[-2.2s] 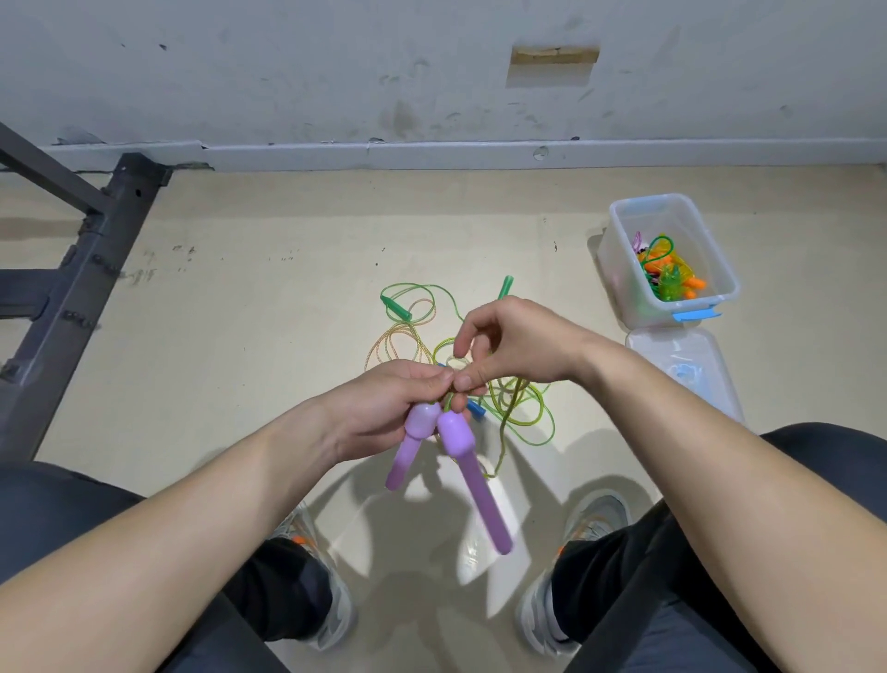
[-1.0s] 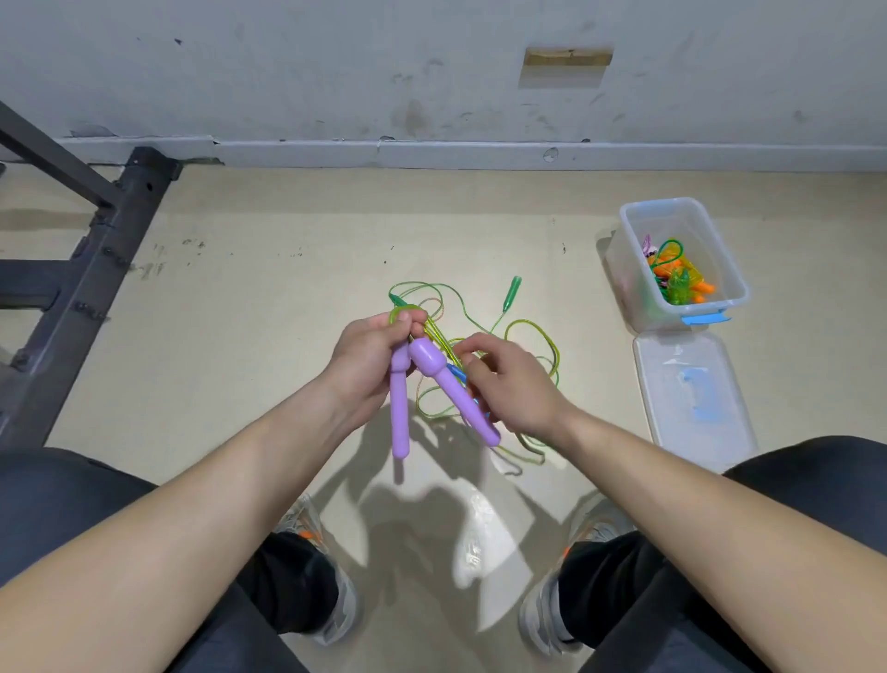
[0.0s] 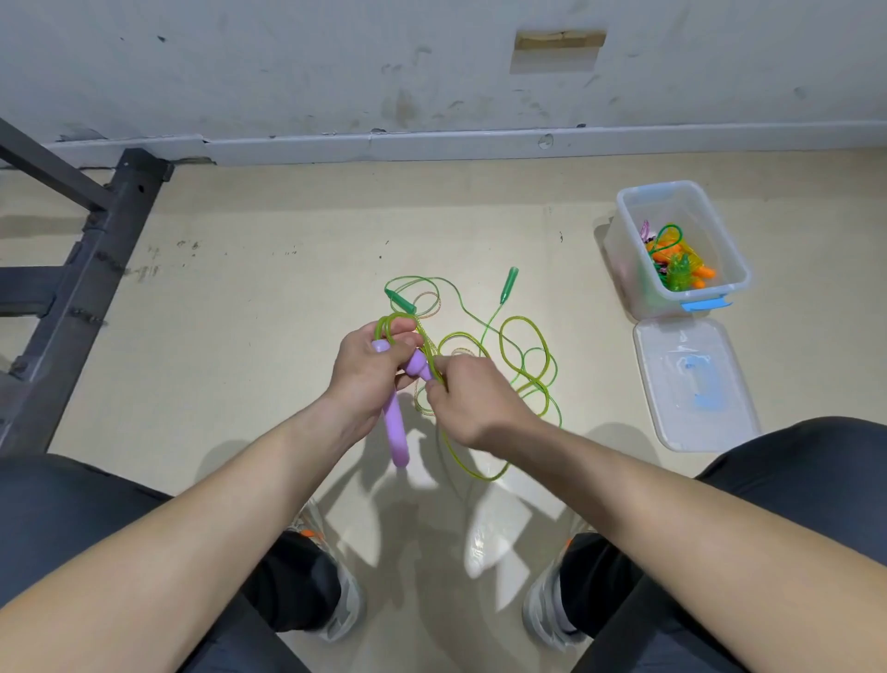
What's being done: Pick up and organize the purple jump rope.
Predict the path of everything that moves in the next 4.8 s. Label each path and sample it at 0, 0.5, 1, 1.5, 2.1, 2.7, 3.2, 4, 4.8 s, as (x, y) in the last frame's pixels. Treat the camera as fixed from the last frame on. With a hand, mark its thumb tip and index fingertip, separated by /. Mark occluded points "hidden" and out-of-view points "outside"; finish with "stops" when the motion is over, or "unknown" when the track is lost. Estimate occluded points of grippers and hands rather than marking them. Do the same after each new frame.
jump rope with purple handles and green cord: (416, 366) (390, 339) (396, 347) (415, 332) (426, 334) (413, 330) (434, 352) (424, 337) (445, 355)
left hand: (411, 346)/(414, 335) (386, 298)/(387, 281) (388, 295)/(391, 282) (411, 290)/(399, 291) (427, 316)/(393, 286) (412, 314)/(383, 279) (437, 352)/(447, 306) (444, 335)/(426, 285) (463, 368)/(461, 330)
right hand: (436, 376)/(439, 391) (416, 367)/(411, 329) (393, 394)/(384, 360) (389, 413)/(403, 335) (404, 398)/(398, 359) (392, 404)/(392, 411) (461, 344)/(468, 364) (452, 365)/(443, 381) (473, 314)/(479, 329)

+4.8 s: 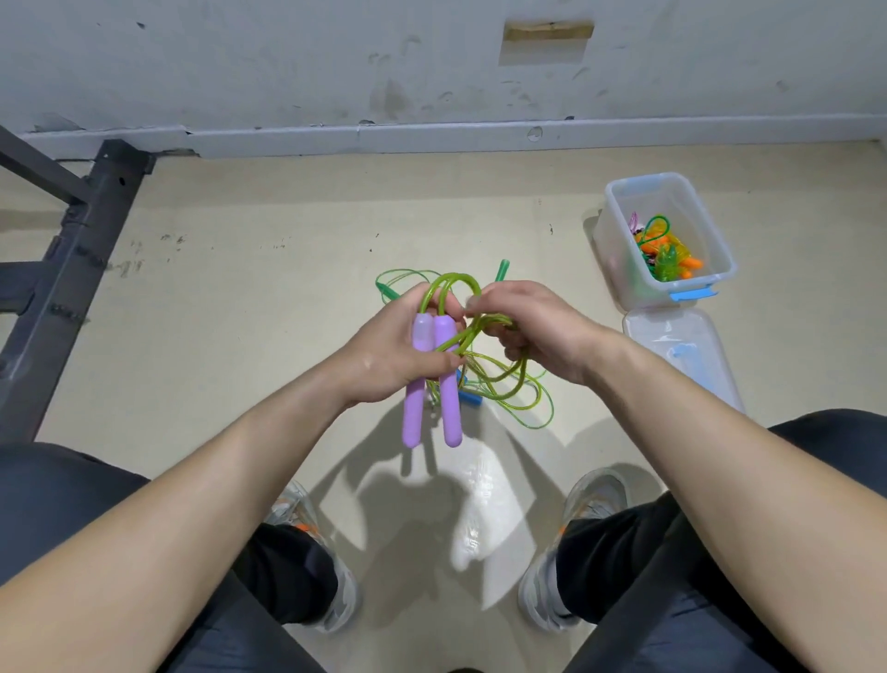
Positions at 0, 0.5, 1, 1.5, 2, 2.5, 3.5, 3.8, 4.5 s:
jump rope with purple handles and green cord: (441, 344) (435, 342) (436, 337) (445, 347) (443, 347) (437, 348) (432, 357) (432, 364) (402, 338)
left hand: (460, 357)/(456, 318) (448, 352)/(444, 316) (449, 354)/(444, 314) (463, 366)/(464, 324) (465, 363)/(449, 291) (461, 361)/(456, 313) (452, 370)/(450, 339) (440, 384)/(450, 355) (390, 349)/(408, 319)
right hand: (468, 302)/(474, 318) (467, 299)/(478, 318) (475, 305)/(477, 308) (481, 319)/(465, 319) (491, 323)/(490, 300) (463, 337)/(448, 322) (460, 351)/(473, 350) (451, 376)/(474, 373) (455, 349)/(463, 367)

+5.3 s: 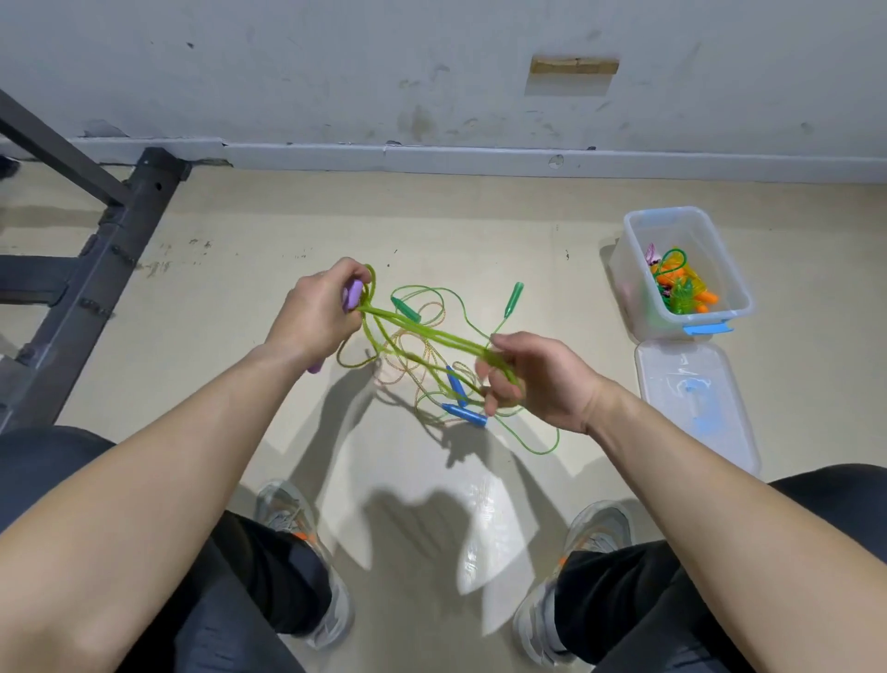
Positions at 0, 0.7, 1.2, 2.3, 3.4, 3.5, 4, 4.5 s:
jump rope with purple handles and green cord: (366, 308) (320, 270) (306, 279) (320, 280) (417, 360) (416, 361) (413, 349) (426, 325)
left hand: (348, 312)/(365, 284) (312, 275)/(330, 257) (307, 293)/(319, 262) (339, 288)/(339, 252) (440, 341)/(440, 318) (438, 341)/(438, 318) (434, 318)/(432, 296) (417, 271)/(425, 274)
right hand: (486, 342)/(480, 370) (493, 409)/(501, 403) (501, 392)/(526, 403) (530, 418)/(529, 402) (468, 330)/(487, 359) (468, 330)/(492, 356) (508, 303)/(524, 325) (462, 344)/(458, 367)

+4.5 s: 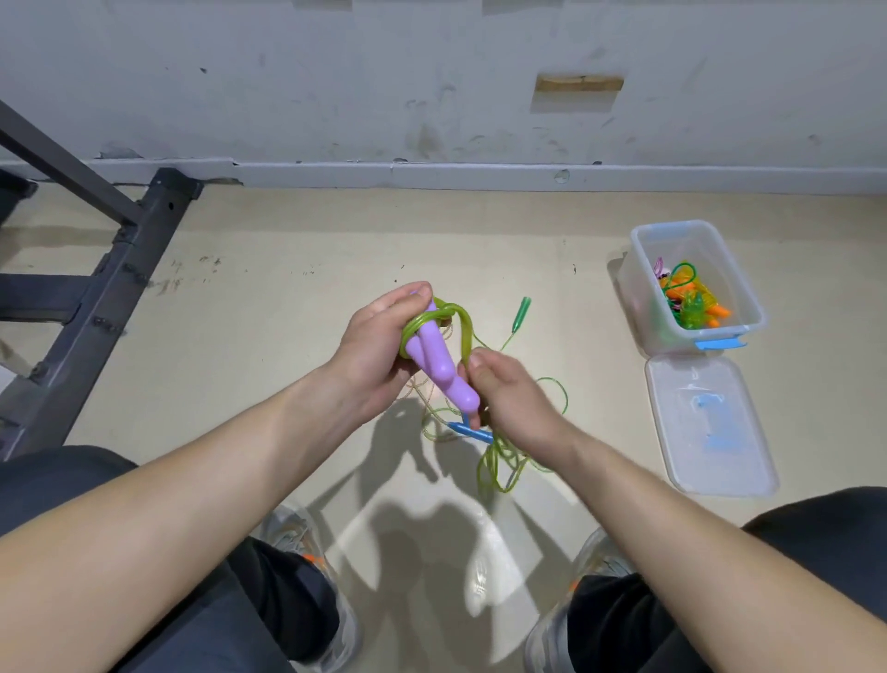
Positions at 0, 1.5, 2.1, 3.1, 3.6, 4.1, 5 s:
jump rope with purple handles and green cord: (435, 347) (450, 394) (450, 409) (479, 374) (454, 343) (479, 376) (462, 394)
left hand: (425, 293)/(433, 296) (451, 349)/(431, 345) (459, 368)/(438, 363) (454, 323)/(456, 346) (434, 304)/(426, 318) (462, 325)/(457, 348) (461, 345)/(442, 363)
right hand: (471, 366)/(468, 389) (460, 407)/(474, 424) (455, 413)/(456, 427) (490, 338)/(482, 358) (479, 380)/(484, 393) (506, 338)/(503, 364) (479, 403)/(512, 378)

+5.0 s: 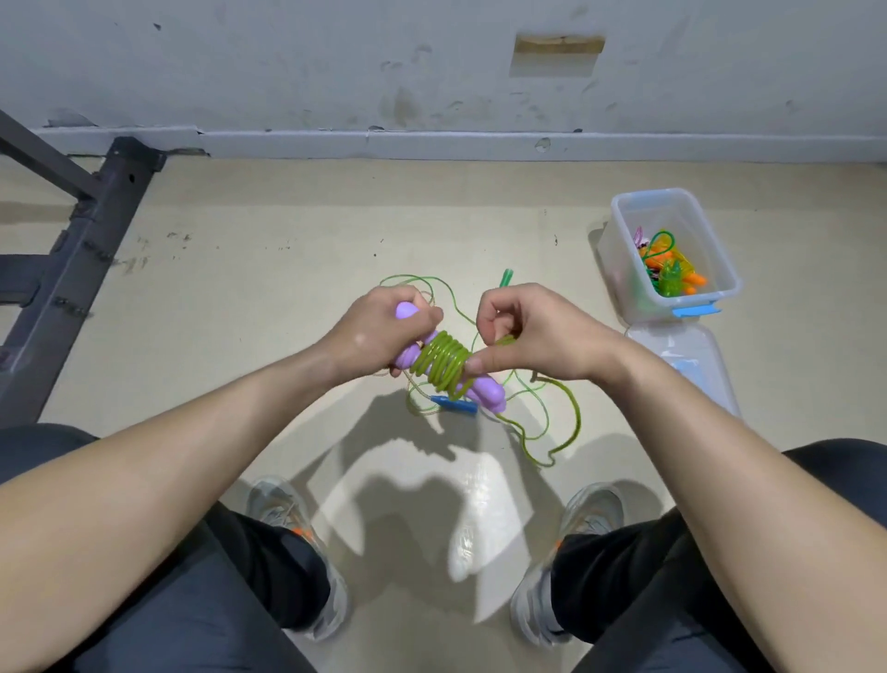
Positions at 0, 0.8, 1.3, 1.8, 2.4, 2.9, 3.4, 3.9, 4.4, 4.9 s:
jump rope with purple handles and green cord: (443, 361) (430, 346) (441, 300) (441, 342) (451, 332) (433, 315) (444, 332) (448, 343) (453, 357) (455, 360)
left hand: (441, 312)/(422, 332) (430, 305)/(417, 319) (413, 269)/(415, 297) (421, 294)/(409, 315) (421, 292)/(415, 319) (386, 273)/(385, 306) (403, 293)/(402, 321) (425, 314)/(416, 341) (433, 319)/(422, 337) (425, 311)/(417, 332)
right hand: (461, 368)/(492, 343) (439, 354)/(455, 350) (477, 317)/(478, 353) (466, 354)/(472, 345) (480, 321)/(481, 335) (485, 345)/(490, 366) (486, 347)/(504, 336) (496, 349)/(503, 338) (495, 357)/(498, 362) (483, 346)/(489, 354)

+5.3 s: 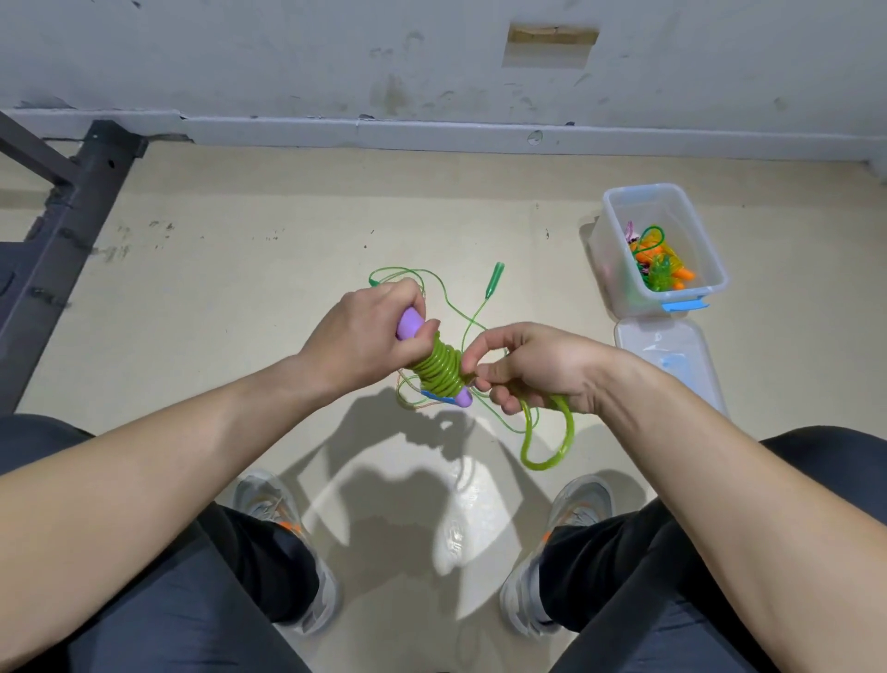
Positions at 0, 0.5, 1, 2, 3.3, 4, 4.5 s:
jump rope with purple handles and green cord: (438, 364) (438, 342) (457, 342) (469, 356) (452, 369) (463, 357) (450, 369)
left hand: (436, 322)/(413, 318) (446, 318)/(425, 289) (460, 352)/(438, 295) (456, 339)/(444, 301) (458, 361)/(455, 314) (426, 338)/(434, 319) (423, 313)/(417, 297)
right hand: (481, 375)/(469, 375) (452, 358)/(453, 368) (470, 307)/(463, 323) (473, 282)/(450, 282) (443, 328)/(453, 334) (463, 306)/(465, 326) (427, 326)/(433, 321)

